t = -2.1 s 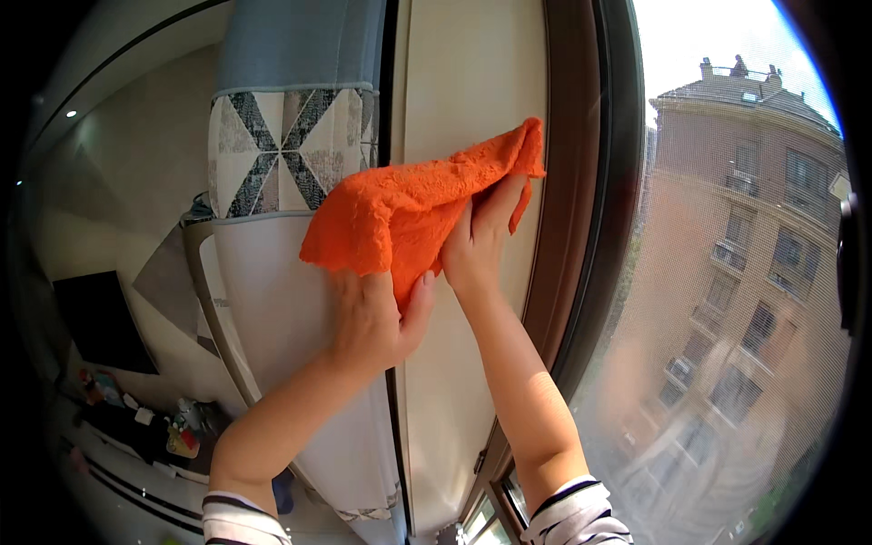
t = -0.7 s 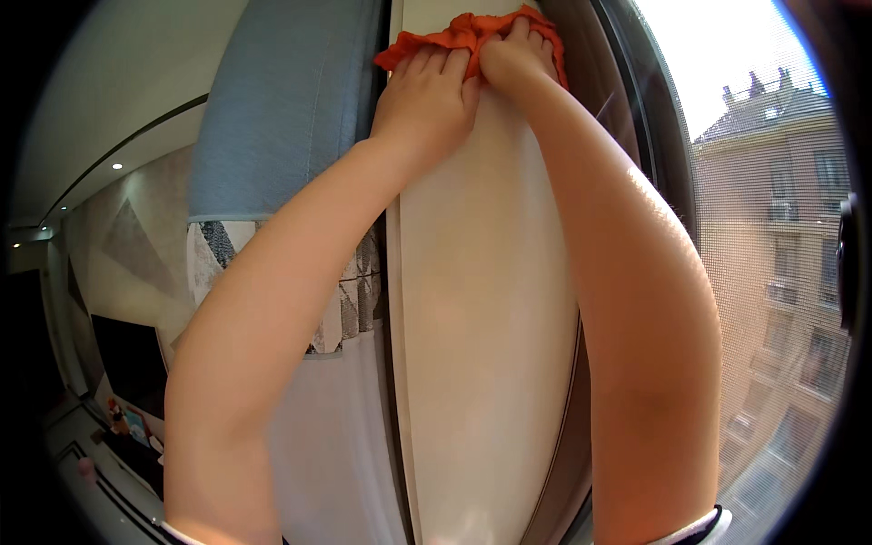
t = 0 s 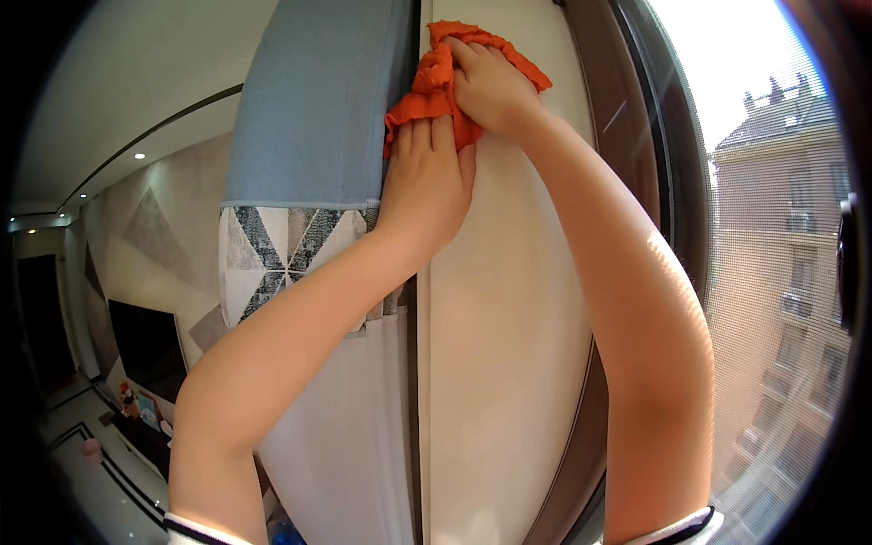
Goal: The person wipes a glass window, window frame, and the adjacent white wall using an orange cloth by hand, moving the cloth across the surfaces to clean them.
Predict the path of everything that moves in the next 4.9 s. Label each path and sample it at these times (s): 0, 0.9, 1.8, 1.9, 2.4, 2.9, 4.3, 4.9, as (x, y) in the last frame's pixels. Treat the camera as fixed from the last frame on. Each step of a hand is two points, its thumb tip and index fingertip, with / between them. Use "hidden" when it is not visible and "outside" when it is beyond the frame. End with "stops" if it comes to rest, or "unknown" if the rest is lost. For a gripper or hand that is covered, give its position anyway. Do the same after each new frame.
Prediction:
orange cloth: (443, 79) (503, 67) (519, 227) (517, 261) (517, 188) (499, 134) (521, 225) (516, 332)
left hand: (468, 150)/(445, 119) (511, 130)/(492, 93) (489, 292)/(492, 245) (496, 314)/(496, 268) (502, 190)/(492, 157) (487, 151)/(474, 115) (506, 254)/(496, 203) (503, 371)/(497, 330)
right hand: (459, 69)/(449, 42) (513, 63)/(523, 36) (536, 236)/(566, 201) (532, 280)/(561, 247) (497, 254)/(521, 220) (501, 176)/(514, 141) (514, 259)/(544, 227) (512, 371)/(545, 342)

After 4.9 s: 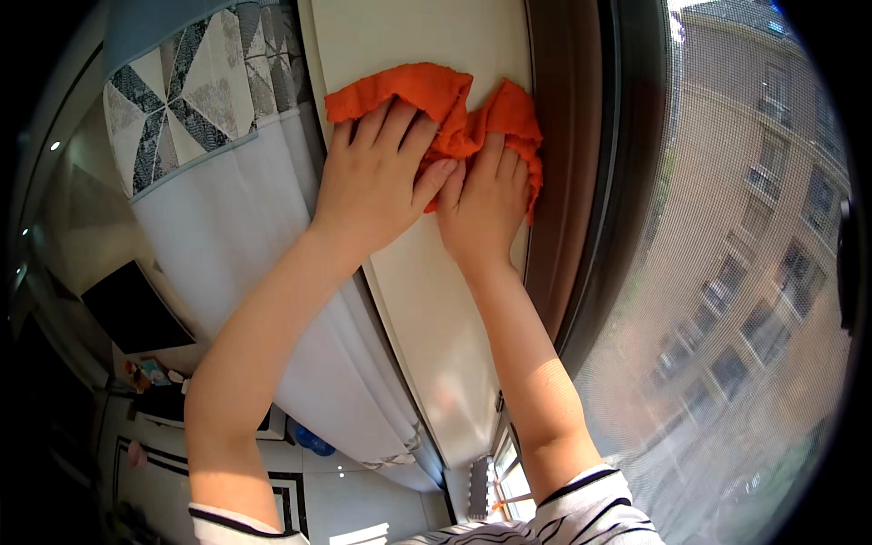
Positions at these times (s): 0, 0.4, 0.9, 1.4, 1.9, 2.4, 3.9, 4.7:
orange cloth: (450, 116) (458, 249) (434, 217) (400, 57) (418, 223) (439, 348) (457, 325) (443, 331)
left hand: (441, 162)/(425, 114) (453, 291)/(442, 264) (425, 252)/(386, 193) (377, 86)/(350, 34) (409, 260)/(385, 215) (430, 368)/(422, 341) (443, 351)/(441, 335) (432, 353)/(424, 324)
right hand: (453, 164)/(488, 126) (464, 289)/(486, 268) (449, 253)/(473, 227) (412, 85)/(434, 36) (426, 257)/(442, 220) (439, 367)/(446, 342) (451, 340)/(476, 320) (449, 351)/(474, 338)

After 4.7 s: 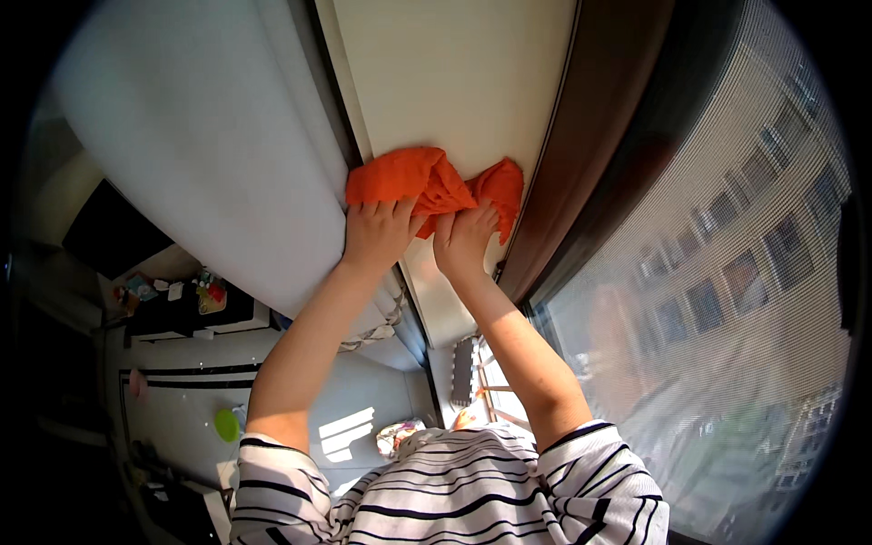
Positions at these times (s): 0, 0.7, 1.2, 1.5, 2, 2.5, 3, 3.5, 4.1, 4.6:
orange cloth: (436, 187) (432, 216) (435, 289) (432, 288) (455, 224) (444, 286) (438, 301) (436, 273) (440, 283) (439, 291)
left hand: (422, 213)/(414, 176) (419, 238)/(409, 206) (421, 302)/(425, 284) (414, 303)/(420, 287) (433, 249)/(439, 223) (426, 298)/(436, 281) (418, 324)/(429, 308) (416, 300)/(421, 277) (414, 308)/(425, 293) (419, 313)/(427, 299)
right hand: (442, 211)/(471, 198) (412, 231)/(447, 192) (421, 300)/(433, 275) (427, 301)/(442, 277) (443, 233)/(468, 206) (430, 285)/(454, 259) (435, 309)/(445, 293) (430, 279)/(439, 260) (429, 288)/(440, 272) (432, 299)/(439, 283)

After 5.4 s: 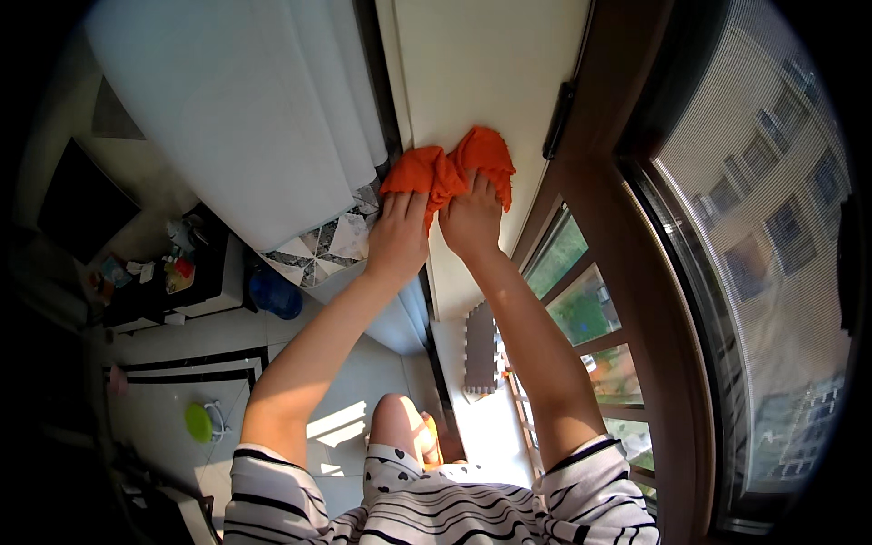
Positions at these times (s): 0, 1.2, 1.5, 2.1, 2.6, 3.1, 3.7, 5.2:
orange cloth: (447, 172) (454, 242) (452, 264) (464, 147) (476, 227) (470, 252) (456, 178) (462, 226)
left hand: (421, 222)/(421, 180) (432, 258)/(440, 235) (432, 279)/(436, 256) (435, 189)/(440, 156) (447, 248)/(465, 227) (445, 273)/(453, 260) (428, 207)/(430, 175) (441, 255)/(444, 230)
right hand: (442, 192)/(458, 166) (423, 241)/(461, 210) (435, 263)/(455, 243) (443, 150)/(482, 122) (459, 218)/(497, 197) (466, 252)/(477, 240) (443, 192)/(466, 161) (431, 226)/(463, 206)

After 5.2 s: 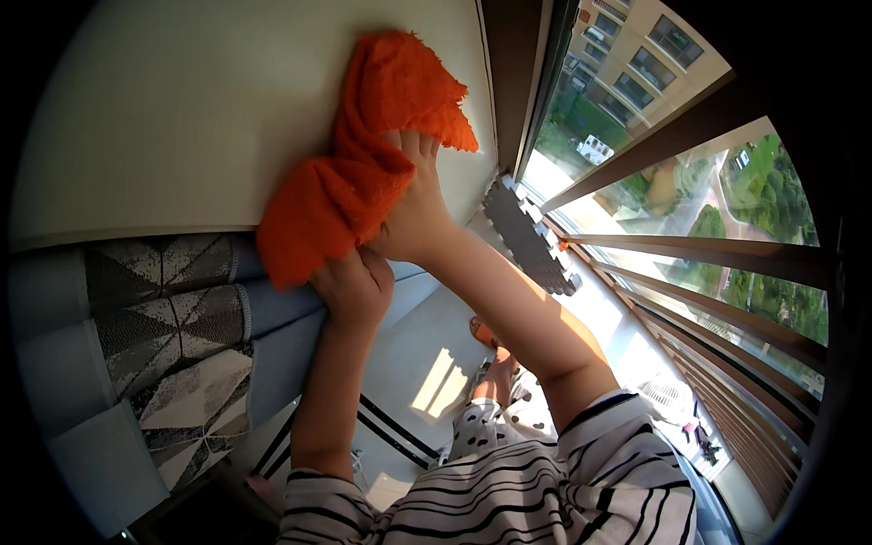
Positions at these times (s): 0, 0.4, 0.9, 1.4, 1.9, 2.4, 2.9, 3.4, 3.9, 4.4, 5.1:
orange cloth: (365, 157) (440, 186) (448, 202) (407, 189) (443, 209) (459, 223) (475, 220) (441, 196) (467, 204) (471, 214) (449, 235)
left hand: (373, 227)/(342, 191) (420, 244)/(414, 222) (444, 256)/(435, 225) (410, 243)/(386, 212) (430, 243)/(423, 224) (453, 255)/(449, 236) (476, 253)/(458, 227) (449, 244)/(417, 224) (468, 243)/(459, 226) (473, 233)/(472, 238) (432, 249)/(434, 237)
right hand: (319, 202)/(341, 126) (413, 175)/(430, 129) (429, 197)/(443, 168) (365, 206)/(380, 143) (411, 220)/(413, 179) (443, 229)/(448, 218) (485, 222)/(493, 199) (443, 196)/(455, 160) (461, 203)/(476, 181) (474, 203)/(492, 189) (458, 220)/(445, 216)

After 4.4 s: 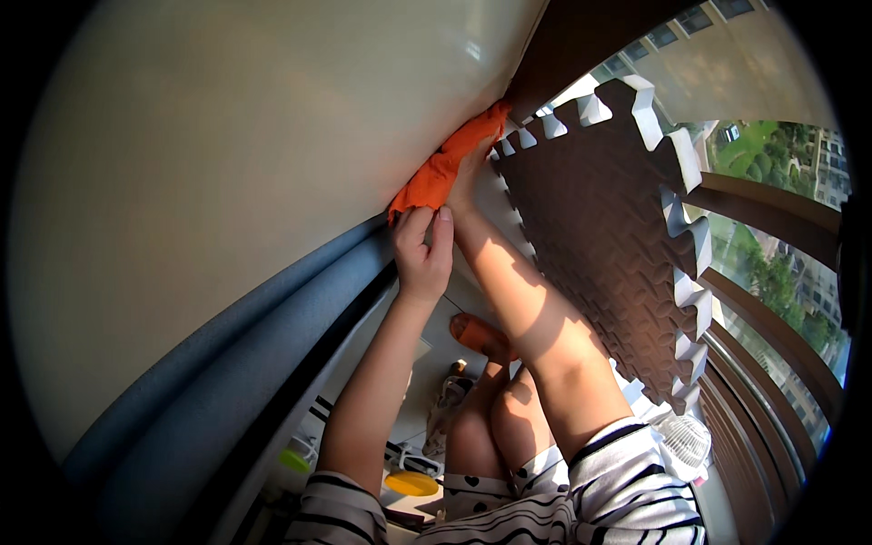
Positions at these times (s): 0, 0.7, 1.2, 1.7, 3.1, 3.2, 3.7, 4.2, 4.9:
orange cloth: (443, 163) (392, 211) (409, 170) (454, 153) (267, 436) (209, 543) hidden hidden hidden
left hand: (445, 211)/(443, 220) (352, 247)/(360, 216) (354, 270)/(366, 225) (439, 189)/(446, 198) (234, 492)/(243, 435) outside/(194, 521) unknown
right hand: (452, 141)/(488, 116) (414, 181)/(388, 168) (418, 158)/(458, 120) (484, 131)/(473, 117) (249, 356)/(216, 351) (144, 482)/(98, 476) unknown

